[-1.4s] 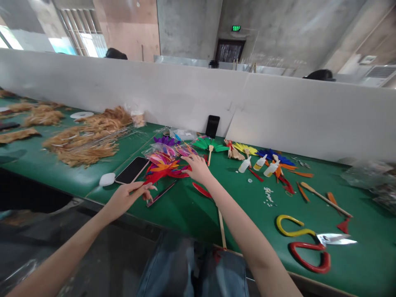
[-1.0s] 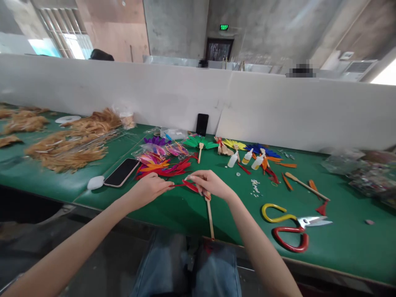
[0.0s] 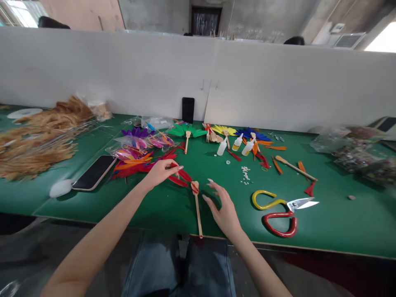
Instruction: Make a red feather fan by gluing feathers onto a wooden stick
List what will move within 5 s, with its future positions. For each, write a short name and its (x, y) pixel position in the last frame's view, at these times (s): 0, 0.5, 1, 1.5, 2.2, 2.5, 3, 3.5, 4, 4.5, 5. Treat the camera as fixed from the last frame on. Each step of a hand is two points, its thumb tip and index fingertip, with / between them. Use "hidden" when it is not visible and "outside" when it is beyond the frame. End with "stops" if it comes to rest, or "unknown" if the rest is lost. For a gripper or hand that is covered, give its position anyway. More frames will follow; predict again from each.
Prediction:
red feather: hidden hidden hidden hidden hidden hidden hidden hidden (149, 154) (182, 152) (185, 161)
left hand: (183, 167)/(179, 171) (184, 167)/(180, 171) (184, 169)/(180, 174) (184, 171)/(179, 175) (163, 154)/(167, 155) (142, 153)/(147, 152) (149, 165)/(147, 162) (145, 172)/(148, 170) (148, 160)/(150, 158) (183, 154)/(187, 155) (188, 155)/(189, 158)
right hand: (208, 197)/(209, 182) (193, 207)/(202, 179) (194, 205)/(197, 182) (194, 204)/(193, 185) (195, 204)/(193, 186) unknown

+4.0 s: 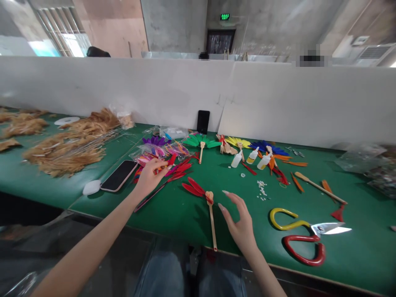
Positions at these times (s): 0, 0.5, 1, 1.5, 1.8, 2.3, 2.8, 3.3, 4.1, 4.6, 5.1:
red feather: (171, 162) (204, 162) (204, 170) (207, 160) (202, 163) (198, 162) stops
red feather: hidden hidden hidden hidden hidden hidden (186, 173) (189, 164) (200, 170) stops
left hand: (169, 167)/(170, 165) (203, 163)/(206, 165) (206, 165)/(206, 168) (176, 152)/(176, 153) (184, 176)/(182, 175) (181, 177)/(184, 176) (184, 174)/(184, 174) (187, 164)/(188, 164) (198, 167)/(196, 171) stops
right hand: (224, 206)/(225, 194) (209, 175)/(202, 182) (204, 179)/(208, 187) (211, 175)/(214, 184) (207, 174)/(214, 183) (210, 168)/(213, 174) (211, 169)/(212, 173) (212, 165)/(213, 169) stops

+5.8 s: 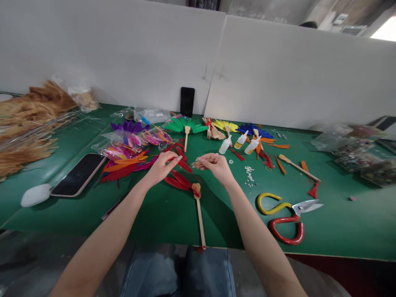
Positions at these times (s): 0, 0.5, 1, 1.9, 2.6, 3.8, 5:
red feather: (184, 166) (185, 165) (186, 167) (185, 169) (187, 175) stops
left hand: (181, 158)/(181, 162) (180, 158)/(181, 162) (183, 160)/(182, 163) (184, 161)/(181, 164) (187, 167)/(183, 170) (187, 171)/(183, 170) (183, 166)/(178, 168)
right hand: (199, 159)/(198, 160) (200, 160)/(196, 158) (204, 154)/(204, 160) (210, 165)/(208, 168) (200, 204)/(196, 183) unknown

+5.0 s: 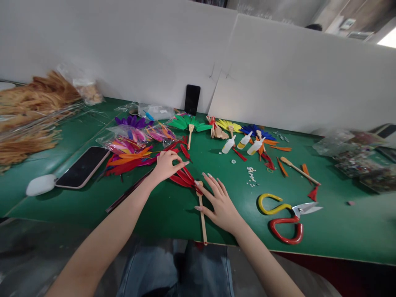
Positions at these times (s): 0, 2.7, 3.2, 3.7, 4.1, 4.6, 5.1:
red feather: hidden hidden hidden hidden hidden (130, 161) (174, 174)
right hand: (198, 207)/(197, 183) (205, 194)/(205, 176) unknown

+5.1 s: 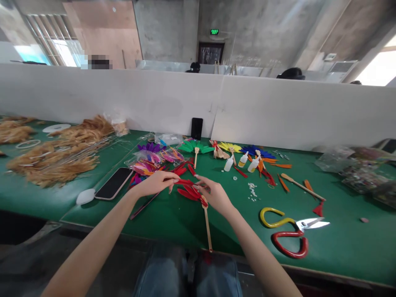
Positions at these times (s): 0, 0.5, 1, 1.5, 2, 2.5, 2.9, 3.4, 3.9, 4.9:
red feather: (184, 182) (201, 176) (200, 182) (200, 185) stops
left hand: (176, 179)/(180, 180) (204, 171)/(198, 178) (203, 177)/(193, 182) (203, 180)/(195, 185) (203, 182)/(195, 186) (189, 167)/(190, 170) (193, 174)/(191, 178) (195, 179)/(191, 183) (195, 176)/(190, 181) (167, 170)/(162, 170)
right hand: (198, 186)/(195, 180) (209, 187)/(204, 189) (207, 216)/(213, 190) (204, 218)/(206, 193) unknown

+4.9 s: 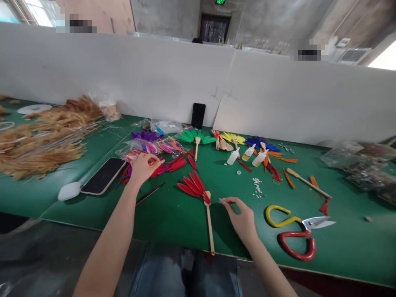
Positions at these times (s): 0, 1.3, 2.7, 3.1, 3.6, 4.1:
red feather: hidden (168, 164) (158, 146) (175, 169) (170, 154) (142, 145)
left hand: (164, 162)/(158, 162) (165, 163)/(166, 161) (165, 151)/(162, 147) (174, 171)/(177, 164) (170, 157)/(171, 153) (148, 144)/(146, 140)
right hand: (225, 202)/(223, 203) (217, 177)/(215, 182) (223, 174)/(217, 180) (219, 176)/(218, 178) (220, 176)/(218, 177) (222, 175)/(219, 176)

